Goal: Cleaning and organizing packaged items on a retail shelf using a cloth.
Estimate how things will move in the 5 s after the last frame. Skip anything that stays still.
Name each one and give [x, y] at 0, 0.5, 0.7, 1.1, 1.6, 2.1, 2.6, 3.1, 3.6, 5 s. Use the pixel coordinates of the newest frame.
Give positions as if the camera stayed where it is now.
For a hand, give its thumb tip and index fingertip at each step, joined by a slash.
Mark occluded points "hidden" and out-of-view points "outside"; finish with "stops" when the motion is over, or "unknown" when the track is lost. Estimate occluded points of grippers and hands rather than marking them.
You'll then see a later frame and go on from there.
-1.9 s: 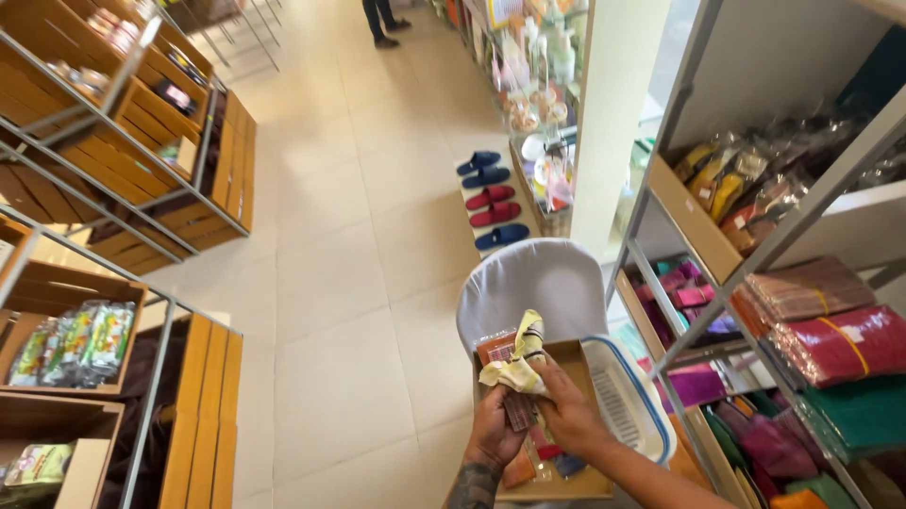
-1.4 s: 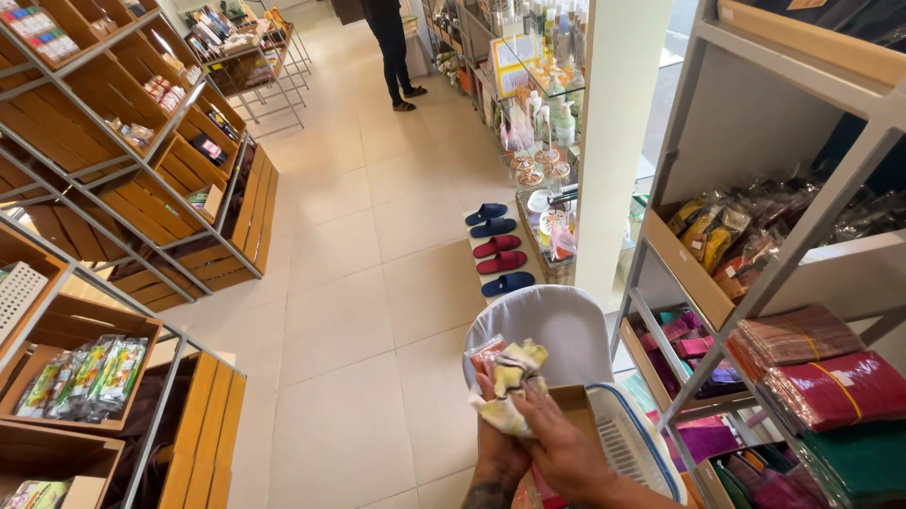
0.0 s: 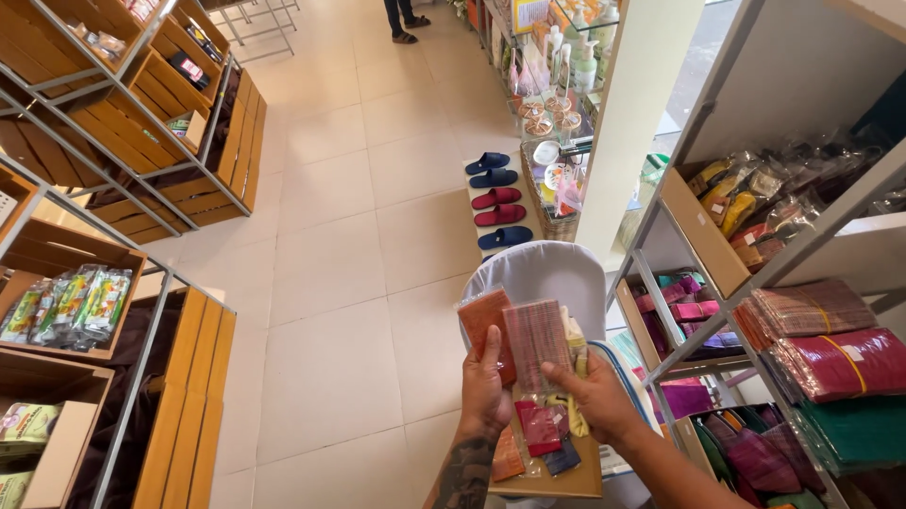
yellow cloth with dark stripes: [575, 370] [565, 373] [565, 371] [610, 345] [525, 360] [522, 340] [538, 332] [607, 429] [721, 455] outside
stack of orange and mauve wrapped pouches: [514, 341] [517, 350] [517, 351] [520, 352] [520, 334] [507, 353] [531, 384] [555, 357] [719, 372] [816, 418]
left hand: [492, 334]/[508, 332] [507, 346]/[512, 333] [505, 344]/[504, 335] [521, 357]/[509, 333] [517, 333]/[529, 326] [504, 354]/[520, 337] [538, 367]/[536, 344] [556, 355]/[556, 332] [707, 385]/[702, 361] [812, 448]/[764, 403]
right hand: [552, 369]/[549, 357] [550, 362]/[535, 358] [573, 339]/[549, 353] [622, 330]/[618, 319] [530, 402]/[530, 346] [542, 381]/[520, 333] [557, 361]/[527, 327] [596, 387]/[583, 380] [746, 403]/[729, 400] [805, 462]/[778, 478]

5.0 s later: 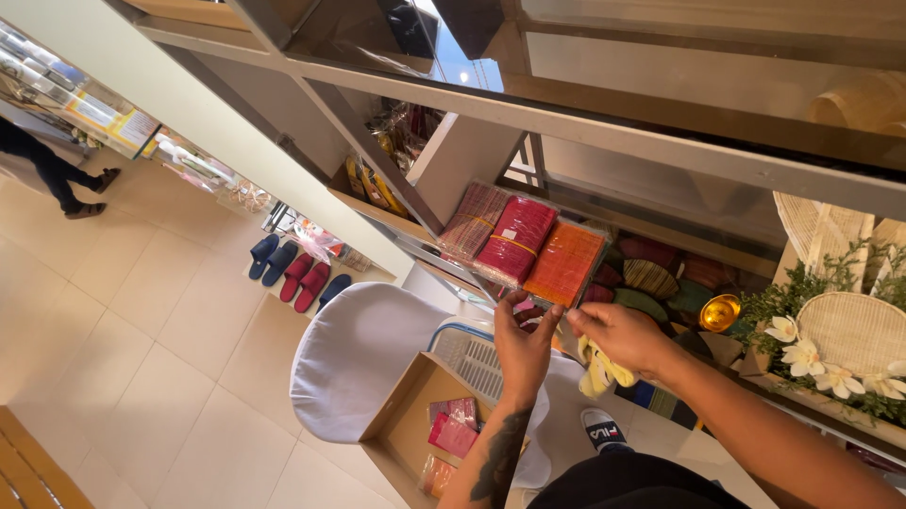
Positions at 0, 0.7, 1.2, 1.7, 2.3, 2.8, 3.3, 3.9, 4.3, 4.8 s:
yellow cloth with dark stripes: [602, 368] [514, 400] [491, 429] [486, 442] [483, 440] [423, 466] [415, 442] [379, 482] [363, 503] outside
orange plastic-wrapped pouch: [437, 476] [437, 476] [437, 476] [433, 457] [421, 454] [373, 475] outside outside outside outside
left hand: [561, 307]/[524, 296] [483, 369]/[467, 359] [478, 439]/[467, 435] [471, 462]/[446, 475] [449, 458]/[447, 462] [412, 472]/[414, 455] [384, 494]/[380, 472] outside/[356, 459] outside/[346, 476] outside/[322, 485]
right hand: [572, 312]/[574, 335] [508, 399]/[496, 354] [486, 428]/[483, 408] [480, 442]/[481, 424] [478, 440]/[477, 422] [441, 482]/[421, 460] [401, 441]/[398, 447] [394, 498]/[368, 467] outside/[348, 507] outside

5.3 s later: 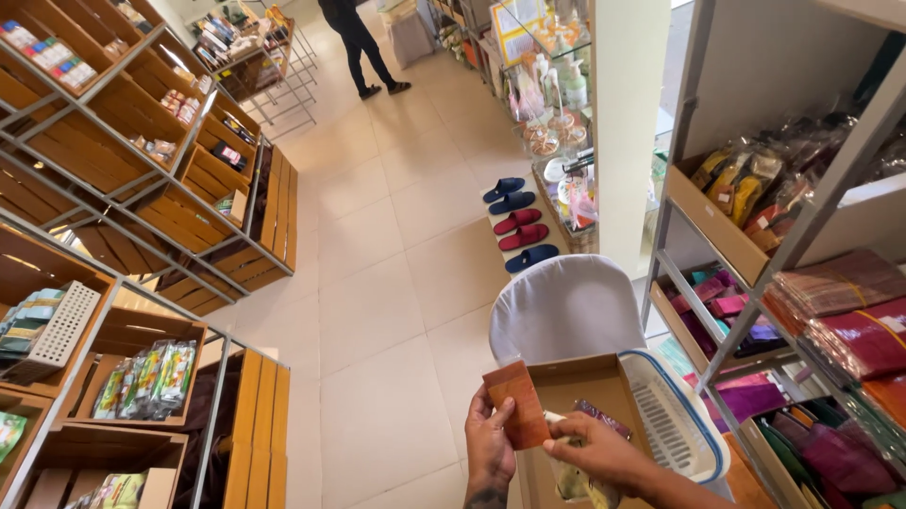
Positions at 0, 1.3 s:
yellow cloth with dark stripes: [578, 469] [754, 500]
orange plastic-wrapped pouch: [517, 406] [851, 385]
left hand: [509, 403]/[495, 381] [786, 395]/[795, 373]
right hand: [551, 449]/[550, 444] [779, 464]/[755, 453]

